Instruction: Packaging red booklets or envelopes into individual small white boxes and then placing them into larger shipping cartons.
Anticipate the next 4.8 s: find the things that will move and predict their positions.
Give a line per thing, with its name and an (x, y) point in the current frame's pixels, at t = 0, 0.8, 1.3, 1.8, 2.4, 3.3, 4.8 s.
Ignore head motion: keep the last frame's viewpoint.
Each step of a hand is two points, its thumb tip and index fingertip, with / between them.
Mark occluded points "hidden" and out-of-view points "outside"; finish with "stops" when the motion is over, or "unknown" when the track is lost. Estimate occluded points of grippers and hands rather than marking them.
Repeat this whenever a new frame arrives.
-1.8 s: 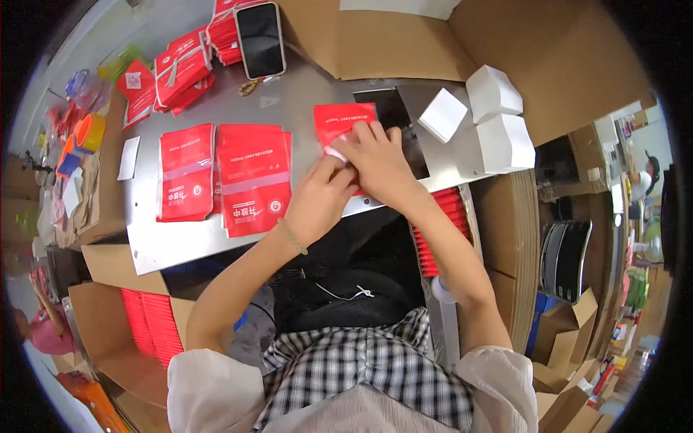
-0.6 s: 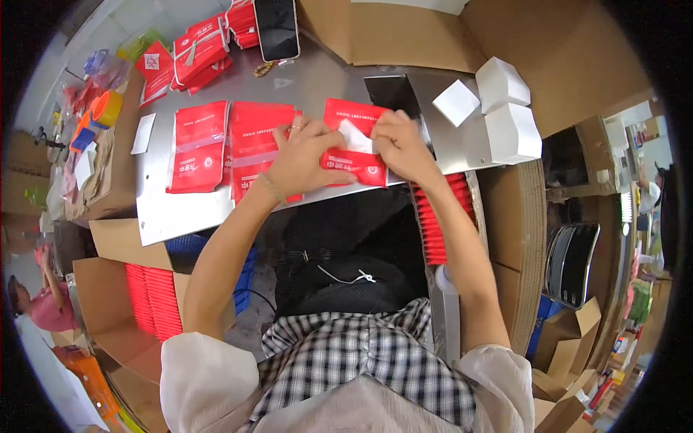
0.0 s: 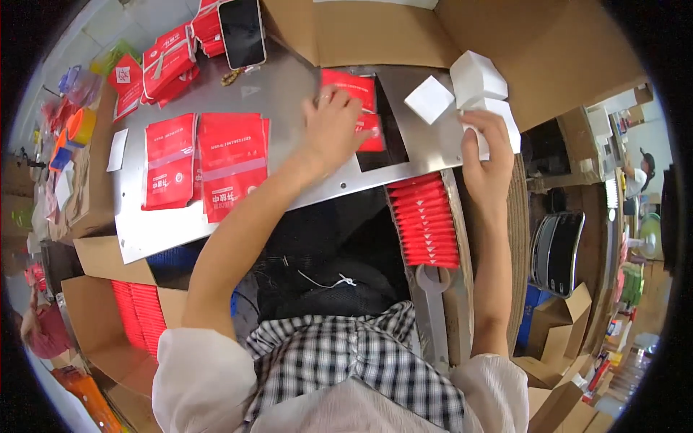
red pouch: (353, 110) (384, 133) hidden hidden hidden hidden hidden
white folded paper: (429, 100) (334, 130) (343, 211) (305, 175) hidden hidden hidden
stack of white papers: (493, 127) (434, 100) (408, 92) stops
stack of red pouches: (234, 165) (234, 165) (236, 157) (309, 149) (310, 142) (313, 141) (310, 146)
left hand: (368, 145)/(357, 117) (327, 117)/(329, 112) (272, 162)/(270, 153) (298, 164)/(301, 155) (319, 172)/(308, 139) (325, 175)/(313, 133) (316, 177)/(311, 158)
right hand: (478, 138)/(471, 120) (455, 106)/(451, 103) (359, 190)/(348, 190) (333, 175)/(305, 168) (440, 96)/(443, 89) (417, 80)/(426, 62) (428, 95)/(428, 87)

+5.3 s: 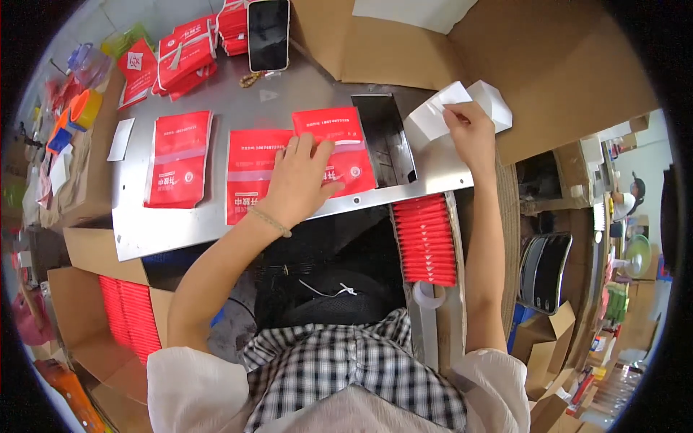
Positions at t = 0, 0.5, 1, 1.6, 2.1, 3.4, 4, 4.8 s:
stack of red pouches: (179, 159) (179, 159) (179, 159) (179, 159) (179, 159) (179, 159) (179, 159) (228, 158)
red pouch: (256, 175) (256, 175) (256, 175) (326, 156) (333, 155) (364, 127) hidden hidden
red pouch: (334, 149) (341, 163) (370, 149) (370, 149) hidden hidden hidden hidden
white paper sheet: (446, 104) (345, 164) hidden hidden hidden hidden hidden hidden
white paper sheet: hidden hidden (447, 109) (334, 148) hidden hidden hidden hidden
left hand: (335, 183)/(329, 148) (332, 197)/(329, 154) (274, 173)/(275, 150) (319, 182)/(326, 169) (331, 185)/(326, 153) (390, 168)/(394, 146) (275, 180)/(281, 155) (323, 173)/(325, 163)
right hand: (447, 114)/(447, 104) (360, 160)/(364, 161) (451, 119)/(445, 110) (346, 172)/(321, 152) (442, 110)/(443, 98) (431, 118)/(434, 91) (449, 122)/(445, 116) (352, 163)/(332, 143)

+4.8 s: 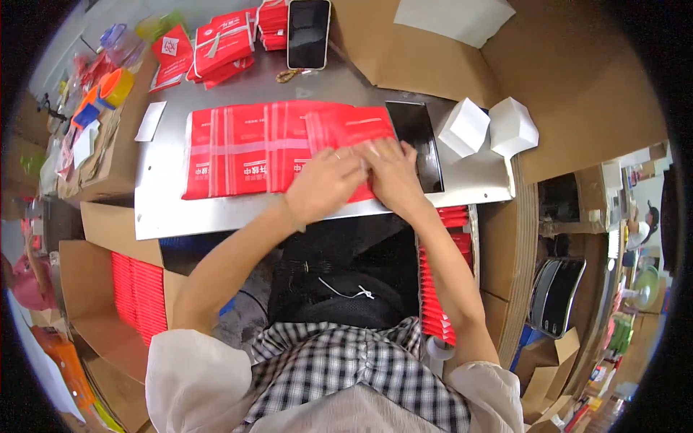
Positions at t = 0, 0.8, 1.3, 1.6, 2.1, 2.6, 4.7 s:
stack of red pouches: (265, 148) (250, 143) stops
red pouch: (363, 135) (372, 158) (410, 165) hidden hidden hidden hidden
white paper sheet: hidden hidden (468, 124) (369, 146) (363, 142) hidden hidden
left hand: (353, 175)/(356, 166) (362, 193)/(364, 148) (369, 169)/(363, 140) (349, 163)/(355, 148) (339, 173)/(343, 165) (355, 184)/(355, 142) (358, 189)/(354, 147)
right hand: (381, 168)/(364, 147) (391, 158)/(393, 154) (467, 133)/(468, 128) (401, 153)/(387, 128) (414, 159)/(400, 144) (428, 120)/(433, 104) (388, 152)/(390, 150)

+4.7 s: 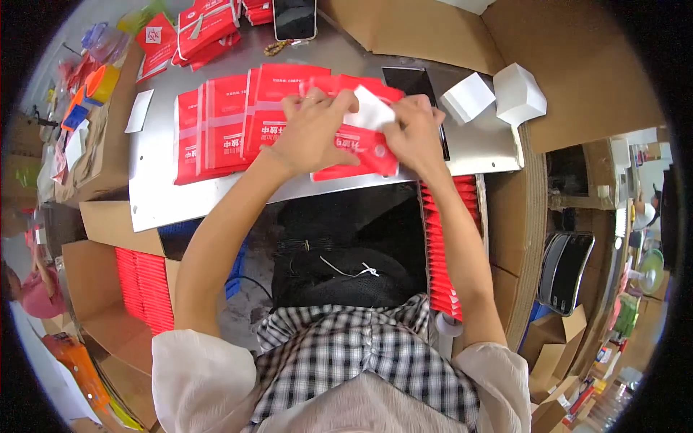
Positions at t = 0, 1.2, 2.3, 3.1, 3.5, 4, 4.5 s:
red pouch: hidden (352, 117) (407, 146) hidden hidden hidden hidden
red pouch: hidden hidden (344, 120) (352, 124) (361, 126) (358, 141) (399, 118)
left hand: (357, 161)/(350, 117) (343, 166)/(354, 152) (406, 124)/(412, 112) (354, 159)/(359, 135) (352, 153)/(349, 127) (346, 181)/(338, 146) (389, 141)/(388, 108)
right hand: (387, 121)/(388, 118) (357, 138)/(338, 117) (457, 104)/(459, 97) (453, 107)/(457, 97) (476, 91)/(481, 73) (389, 140)/(382, 141) (467, 117)/(468, 110)

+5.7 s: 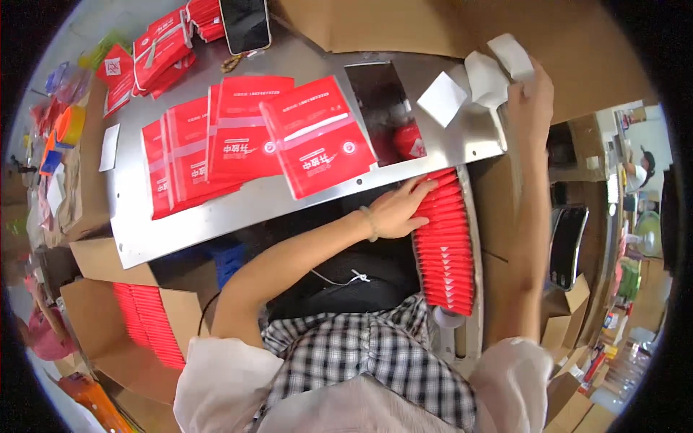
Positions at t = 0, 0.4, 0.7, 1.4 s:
stack of white papers: (511, 58) (448, 91) (435, 101) (435, 101)
red pouch: (319, 135) (319, 135) (326, 130) (369, 96)
white paper sheet: hidden (454, 81) (436, 57) hidden
left hand: (423, 220)/(433, 182) (395, 184)/(405, 171) (331, 173)/(315, 138) (392, 145)/(385, 115)
right hand: (519, 85)/(530, 59) (450, 100)/(448, 91) (453, 74)/(463, 53) (443, 91)/(443, 82)

